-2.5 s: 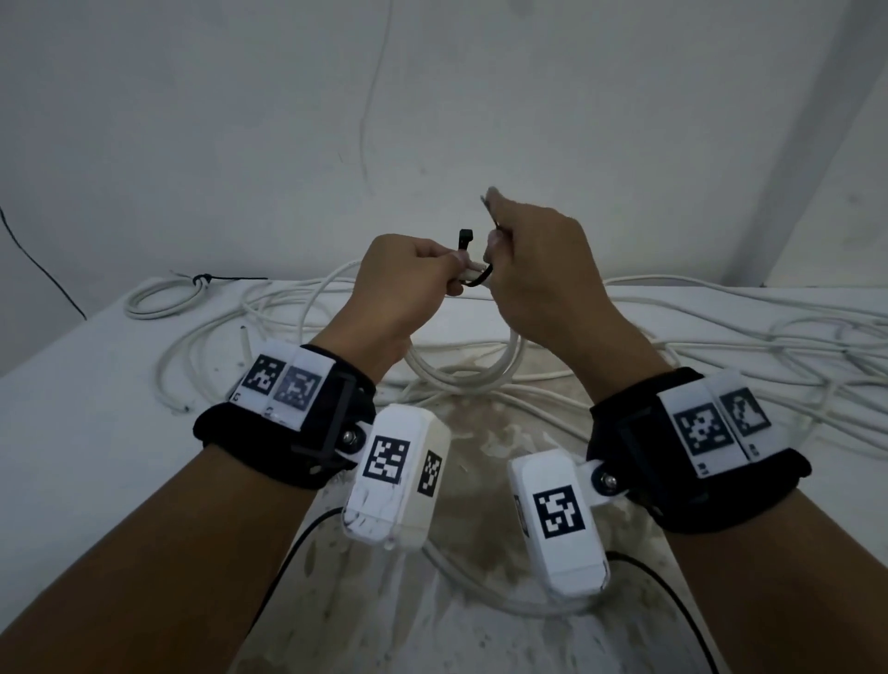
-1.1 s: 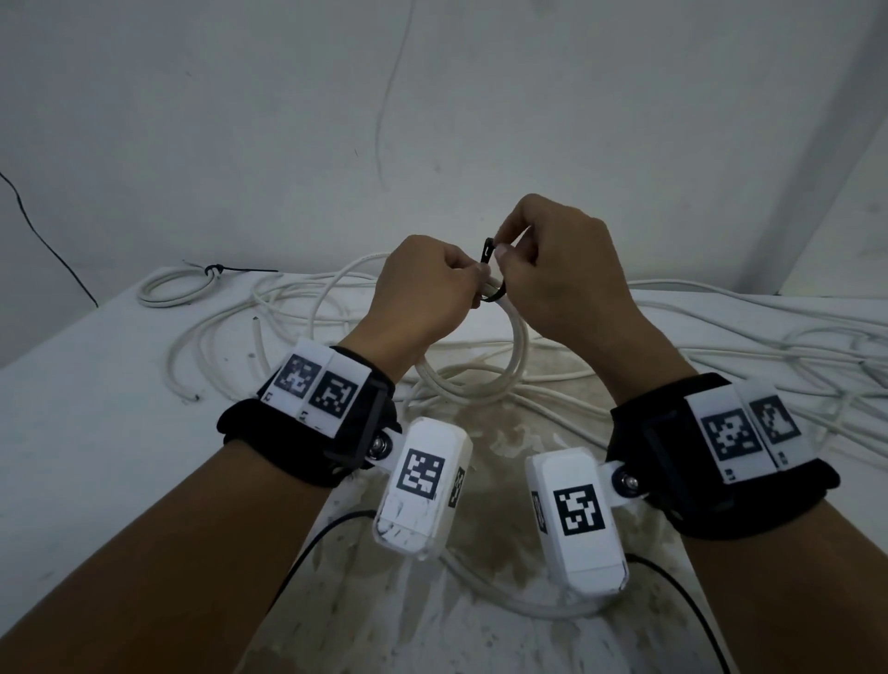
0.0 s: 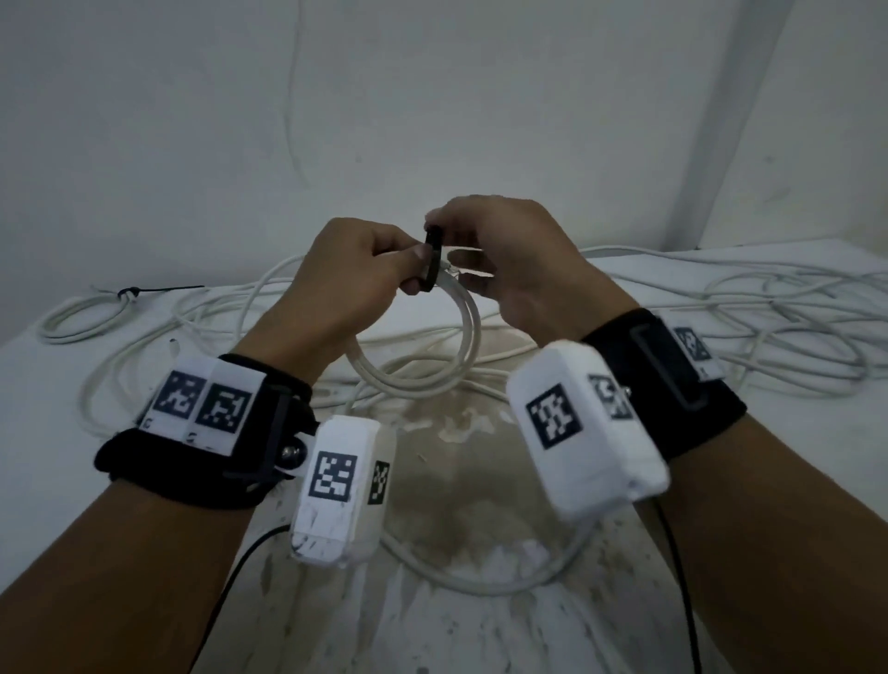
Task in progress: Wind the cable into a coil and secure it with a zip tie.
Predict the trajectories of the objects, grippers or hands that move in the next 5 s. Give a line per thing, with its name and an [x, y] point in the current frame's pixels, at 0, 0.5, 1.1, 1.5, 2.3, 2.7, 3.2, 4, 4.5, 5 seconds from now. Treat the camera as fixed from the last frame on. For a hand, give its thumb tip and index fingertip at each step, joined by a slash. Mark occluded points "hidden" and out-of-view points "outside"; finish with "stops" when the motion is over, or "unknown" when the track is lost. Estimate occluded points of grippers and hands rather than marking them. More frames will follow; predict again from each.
white coiled cable: [413, 336] [415, 334] [424, 333] [437, 329] [438, 311] [436, 312] [436, 312] [439, 324] [451, 332] [427, 256]
black zip tie: [431, 257] [445, 253] [435, 233] [460, 219] [457, 198] [457, 191] [450, 202] [463, 214] [467, 226] [432, 181]
left hand: [423, 247]/[433, 273] [436, 251]/[442, 282] [425, 243]/[417, 287] [432, 232]/[425, 282] [407, 210]/[433, 221] [417, 208]/[430, 207] [425, 213]/[431, 208] [429, 235]/[449, 264] [435, 243]/[450, 273] [388, 170]/[410, 204]
right hand: [433, 222]/[431, 231] [449, 201]/[453, 210] [430, 204]/[439, 233] [452, 183]/[463, 210] [444, 210]/[456, 219] [443, 199]/[457, 206] [437, 206]/[447, 219] [455, 213]/[465, 227] [459, 223]/[469, 238] [463, 166]/[436, 212]

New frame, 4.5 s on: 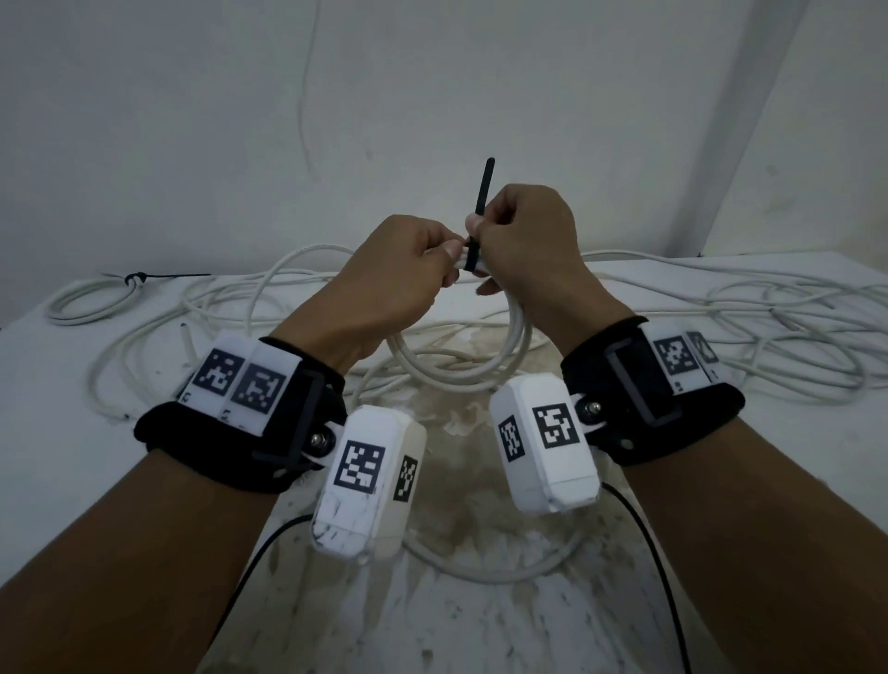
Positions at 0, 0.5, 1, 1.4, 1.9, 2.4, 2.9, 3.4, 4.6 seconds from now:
white coiled cable: [459, 327] [440, 251] [433, 230] [430, 231] [419, 243] [406, 273] [404, 268] [402, 267] [416, 300]
black zip tie: [479, 222] [449, 177] [456, 160] [455, 156] [434, 166] [405, 180] [402, 178] [407, 177] [442, 204]
left hand: [447, 238]/[461, 269] [405, 164]/[426, 198] [375, 151]/[410, 179] [380, 147]/[408, 168] [395, 158]/[422, 163] [408, 179]/[419, 193] [408, 176]/[416, 184] [406, 174]/[417, 184] [442, 213]/[439, 226]
right hand: [471, 220]/[480, 234] [478, 163]/[451, 207] [483, 159]/[454, 193] [499, 141]/[452, 181] [457, 157]/[450, 180] [436, 177]/[436, 194] [451, 182]/[436, 196] [447, 180]/[437, 197] [438, 209]/[431, 227]

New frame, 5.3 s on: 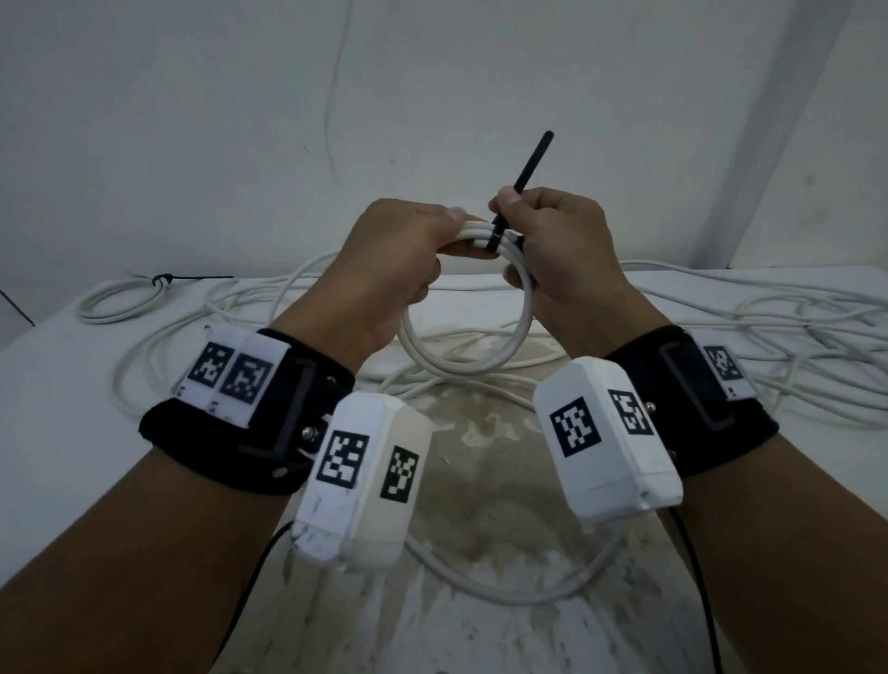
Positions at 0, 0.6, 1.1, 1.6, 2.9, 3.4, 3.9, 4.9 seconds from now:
white coiled cable: [466, 299] [458, 295] [452, 321] [458, 250] [125, 248] [117, 271] [110, 294] [110, 294]
black zip tie: [518, 190] [504, 165] [491, 195] [535, 181] [196, 232] [194, 259] [192, 282] [192, 282]
left hand: [451, 213]/[477, 230] [483, 222]/[480, 220] [480, 225]/[481, 258] [402, 178]/[431, 224] [50, 332]/[46, 350] [92, 367]/[75, 382] [92, 365]/[63, 381] [408, 394]/[376, 391]
right hand: [497, 195]/[488, 218] [487, 181]/[477, 204] [473, 204]/[475, 235] [522, 174]/[507, 190] [134, 227]/[144, 242] unknown

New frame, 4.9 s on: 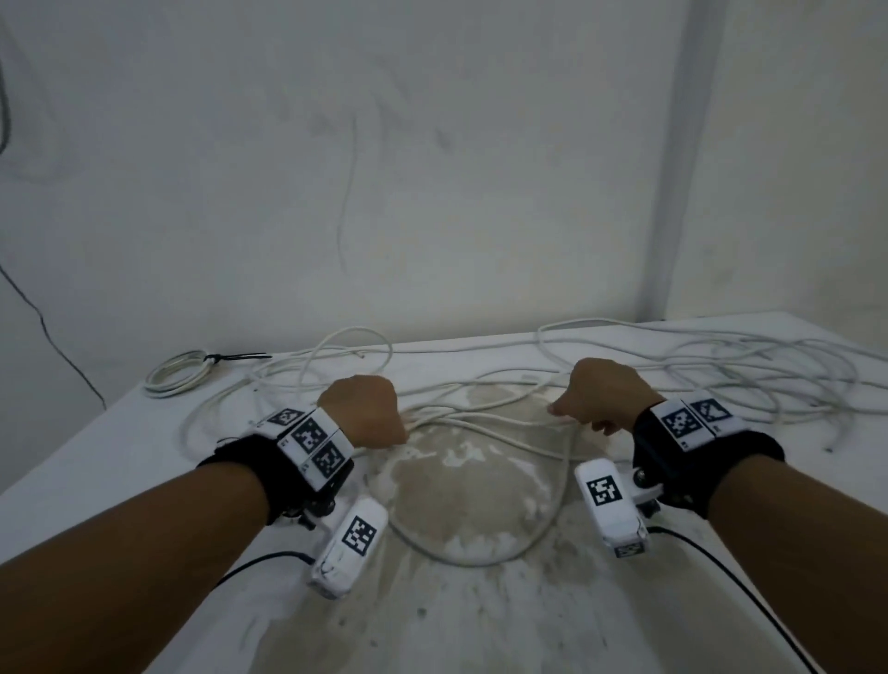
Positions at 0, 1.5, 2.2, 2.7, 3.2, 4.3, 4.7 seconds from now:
long white cable: [479, 561] [437, 387] [499, 430] [514, 462] [565, 314] [524, 338] [507, 396]
left hand: [401, 429]/[378, 427] [462, 333]/[459, 349] [413, 294]/[424, 292] [429, 250]/[438, 247] [533, 351]/[551, 422] [426, 324]/[437, 310] [342, 280]/[350, 269]
right hand: [550, 408]/[582, 416] [516, 351]/[505, 352] [544, 323]/[523, 329] [580, 277]/[561, 299] [599, 213]/[573, 222] [633, 276]/[617, 263] [637, 288]/[614, 302]

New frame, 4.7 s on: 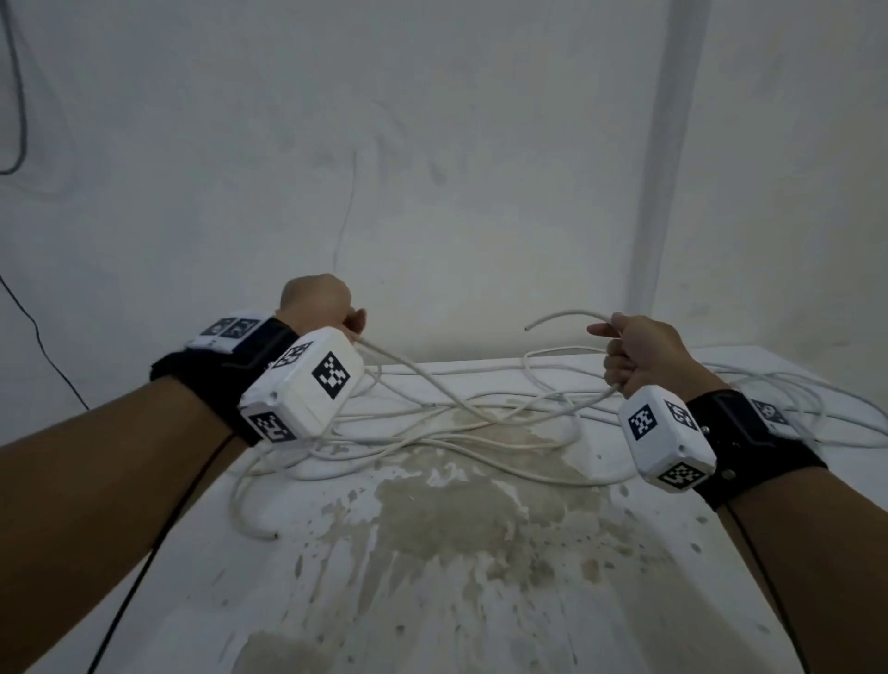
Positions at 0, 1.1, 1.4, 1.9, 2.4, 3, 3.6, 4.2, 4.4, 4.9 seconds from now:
long white cable: [486, 417] [438, 294] [424, 322] [425, 321] [423, 323] [419, 318] [415, 319] [405, 321] [403, 324] [406, 328]
left hand: [336, 303]/[344, 293] [378, 269]/[400, 278] [410, 259]/[429, 271] [401, 262]/[424, 262] [418, 250]/[423, 260] [407, 247]/[405, 262] [412, 250]/[410, 262] [398, 244]/[400, 261] [402, 257]/[402, 264] [405, 256]/[404, 268]
right hand: [613, 319]/[591, 331] [521, 243]/[503, 236] [450, 246]/[445, 242] [477, 252]/[464, 242] [438, 249]/[425, 270] [467, 243]/[462, 254] [432, 247]/[438, 284] [418, 268]/[422, 287] [418, 263]/[419, 292] [411, 263]/[410, 298]

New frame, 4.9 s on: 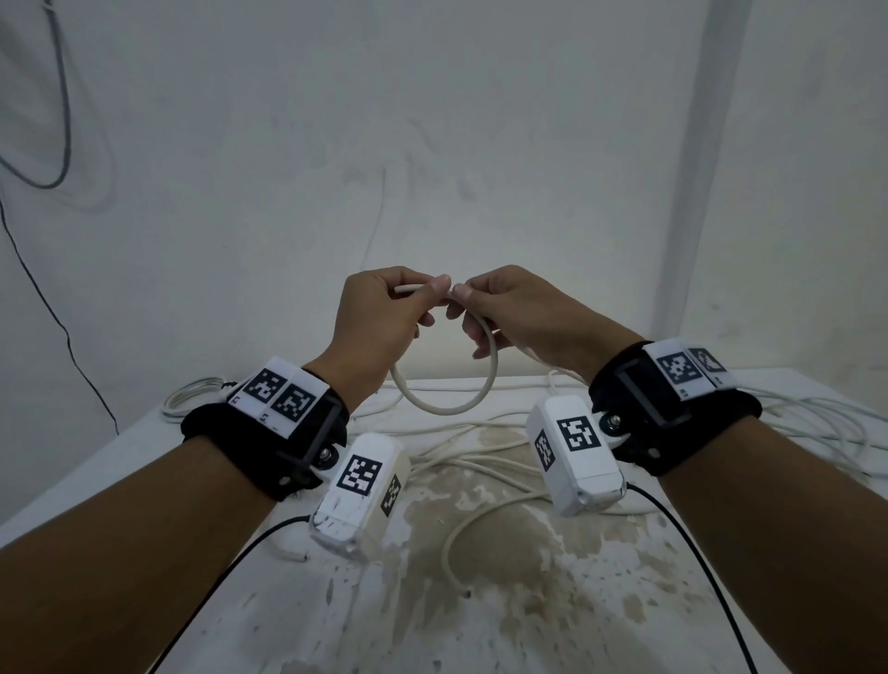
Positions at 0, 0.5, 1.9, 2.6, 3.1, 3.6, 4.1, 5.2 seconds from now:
long white cable: [444, 350] [455, 355] [562, 285] [490, 309] [462, 326] [462, 331] [450, 329] [515, 321]
left hand: [445, 277]/[444, 289] [434, 269]/[436, 293] [492, 342]/[500, 321] [442, 283]/[460, 284] [440, 264]/[463, 281] [467, 285]/[485, 292] [462, 250]/[465, 285] [511, 306]/[499, 349]
right hand: [451, 285]/[448, 320] [456, 282]/[457, 320] [621, 263]/[596, 269] [537, 284]/[516, 308] [507, 292]/[499, 318] [509, 298]/[499, 324] [518, 267]/[515, 277] [567, 266]/[543, 298]

